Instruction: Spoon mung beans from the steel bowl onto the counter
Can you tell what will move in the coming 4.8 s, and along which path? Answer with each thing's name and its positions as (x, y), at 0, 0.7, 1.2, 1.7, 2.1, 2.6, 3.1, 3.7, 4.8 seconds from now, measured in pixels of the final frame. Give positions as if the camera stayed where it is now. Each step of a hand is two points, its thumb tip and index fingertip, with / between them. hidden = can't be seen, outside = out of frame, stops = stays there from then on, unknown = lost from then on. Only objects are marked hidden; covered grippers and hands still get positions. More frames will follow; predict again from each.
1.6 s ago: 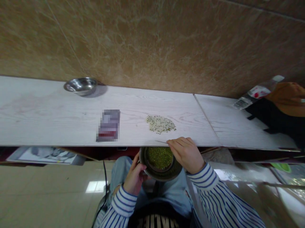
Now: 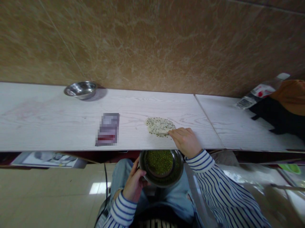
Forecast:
thin metal tweezers: (163, 134) (170, 142) (169, 141) (169, 142) (166, 144) (173, 145) (171, 149) (168, 145) (164, 140)
right hand: (172, 136)/(168, 134) (178, 145)/(175, 143) (178, 146)/(174, 142) (177, 146)/(173, 143) (175, 147)/(171, 144) (181, 151)/(177, 147) (180, 154)/(175, 151) (177, 150)/(173, 147) (171, 145)/(168, 142)

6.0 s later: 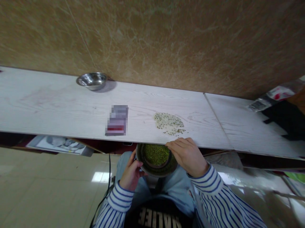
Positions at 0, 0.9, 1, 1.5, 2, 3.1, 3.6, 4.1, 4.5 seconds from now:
steel bowl of mung beans: (157, 158) (165, 162) (166, 162) (170, 162) (174, 163) stops
thin metal tweezers: (163, 144) (181, 127) (179, 128) (187, 130) (191, 136) (189, 142) (189, 142) (183, 141) (183, 140)
left hand: (143, 163)/(140, 148) (151, 163)/(147, 150) (152, 163)/(148, 150) (156, 163)/(152, 149) (160, 164)/(155, 150) stops
right hand: (170, 148)/(166, 146) (188, 131)/(185, 129) (188, 133)/(184, 130) (195, 135)/(191, 132) (199, 142)/(195, 139) (199, 147)/(194, 143) (198, 147)/(193, 143) (192, 147)/(187, 143) (192, 145)/(188, 142)

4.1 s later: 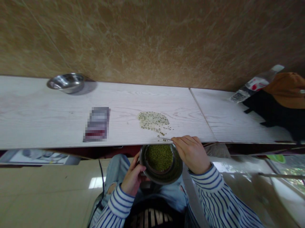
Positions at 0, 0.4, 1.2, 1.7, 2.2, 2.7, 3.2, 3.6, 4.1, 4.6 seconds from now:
thin metal tweezers: (167, 139) (167, 137) (166, 136) (163, 139) (163, 143) (162, 129) (166, 125) (170, 125) (182, 126) (170, 134)
right hand: (175, 144)/(171, 140) (176, 142)/(173, 140) (174, 141)/(171, 137) (171, 143)/(167, 140) (173, 146)/(168, 142) (169, 131)/(166, 129) (174, 128)/(170, 125) (178, 129)/(174, 126) (188, 131)/(186, 128) (178, 140)/(175, 137)

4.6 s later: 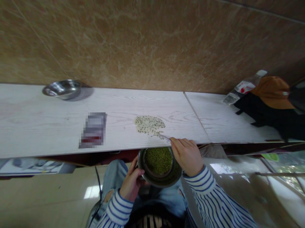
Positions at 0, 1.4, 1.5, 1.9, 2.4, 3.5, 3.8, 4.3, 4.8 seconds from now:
steel bowl of mung beans: (160, 167) (151, 165) (151, 166) (150, 167) (153, 167) (153, 165) stops
thin metal tweezers: (166, 137) (164, 140) (166, 141) (171, 144) (170, 147) (170, 134) (167, 139) (165, 140) (167, 142)
left hand: (144, 170)/(140, 154) (136, 173)/(131, 156) (135, 174)/(131, 156) (134, 174)/(131, 158) (137, 174)/(134, 158) (138, 171)/(134, 156) stops
right hand: (173, 143)/(171, 140) (173, 146)/(170, 142) (174, 147)/(170, 143) (178, 150)/(176, 146) (178, 152)/(174, 147) (177, 139)/(174, 136) (174, 143)/(171, 141) (173, 146)/(169, 141) (175, 148)/(172, 144)

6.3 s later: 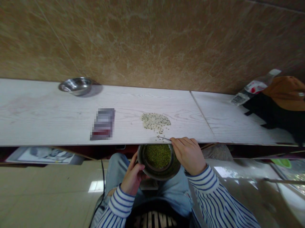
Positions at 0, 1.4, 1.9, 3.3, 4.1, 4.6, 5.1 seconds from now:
steel bowl of mung beans: (159, 161) (153, 162) (153, 160) (158, 157) (153, 158) (155, 157) (156, 158)
thin metal tweezers: (166, 139) (159, 132) (160, 116) (174, 114) (165, 123) (162, 125) (161, 128)
left hand: (145, 165)/(140, 150) (139, 165)/(135, 152) (137, 162)/(134, 151) (145, 160)/(139, 150) (139, 160)/(134, 149) (141, 160)/(136, 149) (142, 161)/(137, 149)
right hand: (173, 143)/(170, 140) (166, 135)/(163, 132) (166, 119)/(164, 117) (179, 119)/(177, 117) (170, 127)/(168, 125) (168, 129)/(166, 126) (166, 132)/(163, 129)

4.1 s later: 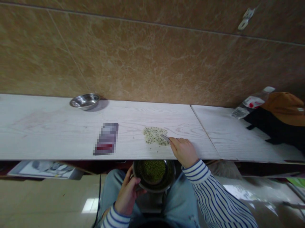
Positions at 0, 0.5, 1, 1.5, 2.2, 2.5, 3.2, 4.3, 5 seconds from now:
steel bowl of mung beans: (154, 175) (156, 174) (157, 175) (157, 175) (157, 175) (156, 176) (148, 176) stops
thin metal tweezers: (166, 137) (163, 140) (162, 143) (166, 150) (165, 153) (167, 153) (164, 153) (161, 151) (161, 149)
left hand: (140, 177)/(135, 164) (142, 177)/(137, 164) (143, 178)/(138, 165) (142, 179)/(138, 165) (142, 179)/(138, 165) (141, 180)/(137, 166) (133, 181)/(129, 167) stops
right hand: (171, 142)/(169, 140) (169, 145)/(167, 141) (167, 148)/(164, 144) (173, 153)/(169, 150) (173, 159)/(169, 155) (174, 159)/(170, 155) (171, 158)/(168, 154) (168, 156)/(164, 153) (167, 154)/(165, 151)

